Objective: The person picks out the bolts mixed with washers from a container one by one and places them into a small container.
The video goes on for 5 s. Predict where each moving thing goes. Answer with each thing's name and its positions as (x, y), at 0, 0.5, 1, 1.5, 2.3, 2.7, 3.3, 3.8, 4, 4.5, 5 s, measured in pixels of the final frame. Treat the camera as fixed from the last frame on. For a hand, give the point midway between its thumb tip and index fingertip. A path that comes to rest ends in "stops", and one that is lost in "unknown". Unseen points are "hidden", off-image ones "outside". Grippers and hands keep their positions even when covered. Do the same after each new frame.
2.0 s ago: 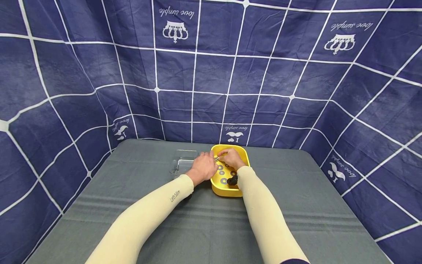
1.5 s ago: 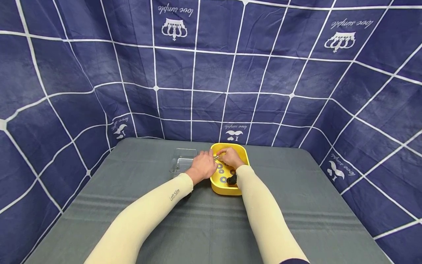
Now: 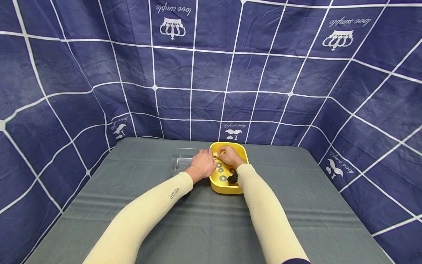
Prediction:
long silver bolt: (216, 155) (216, 154) (217, 151) (215, 148) (209, 146) (206, 145) (199, 146) (194, 147) (192, 147) (187, 148) (183, 149)
left hand: (209, 158) (209, 158) (210, 158) (208, 158) (198, 154) (194, 154) (185, 154) (179, 155) (176, 156) (171, 157) (169, 157)
right hand: (215, 158) (217, 156) (218, 152) (216, 149) (209, 146) (206, 146) (199, 146) (193, 147) (191, 147) (186, 149) (182, 149)

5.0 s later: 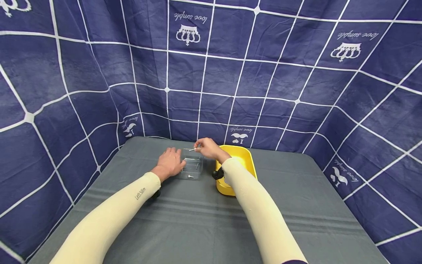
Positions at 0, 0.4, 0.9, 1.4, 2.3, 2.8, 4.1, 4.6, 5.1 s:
long silver bolt: (192, 150) (191, 150) (190, 152) (188, 165) hidden hidden hidden hidden hidden
left hand: (178, 157) (178, 157) (178, 157) (178, 157) (183, 155) (191, 155) (207, 155) (213, 156) (217, 157)
right hand: (191, 150) (190, 150) (188, 152) (187, 152) (195, 151) (202, 150) (220, 152) (224, 154) (224, 156)

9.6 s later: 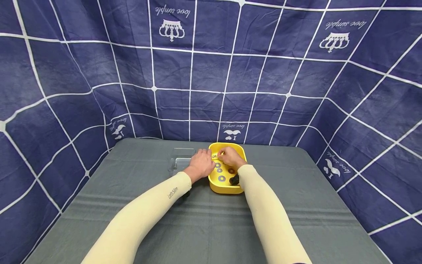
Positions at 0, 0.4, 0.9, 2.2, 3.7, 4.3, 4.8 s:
medium silver bolt: (217, 155) (216, 154) (215, 150) (197, 145) (179, 150) (182, 165) (182, 165)
left hand: (208, 159) (208, 159) (208, 158) (184, 151) (169, 155) stops
right hand: (216, 159) (216, 156) (216, 152) (198, 144) (180, 149) stops

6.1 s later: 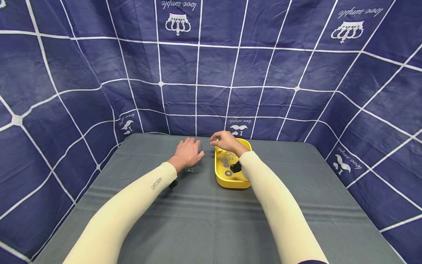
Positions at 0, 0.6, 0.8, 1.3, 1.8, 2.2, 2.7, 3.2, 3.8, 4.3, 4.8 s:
left hand: (198, 147) (206, 146) (209, 146) (215, 148) (218, 150) stops
right hand: (207, 143) (217, 143) (220, 143) (224, 145) (224, 146) (223, 148) (222, 150) (221, 151) stops

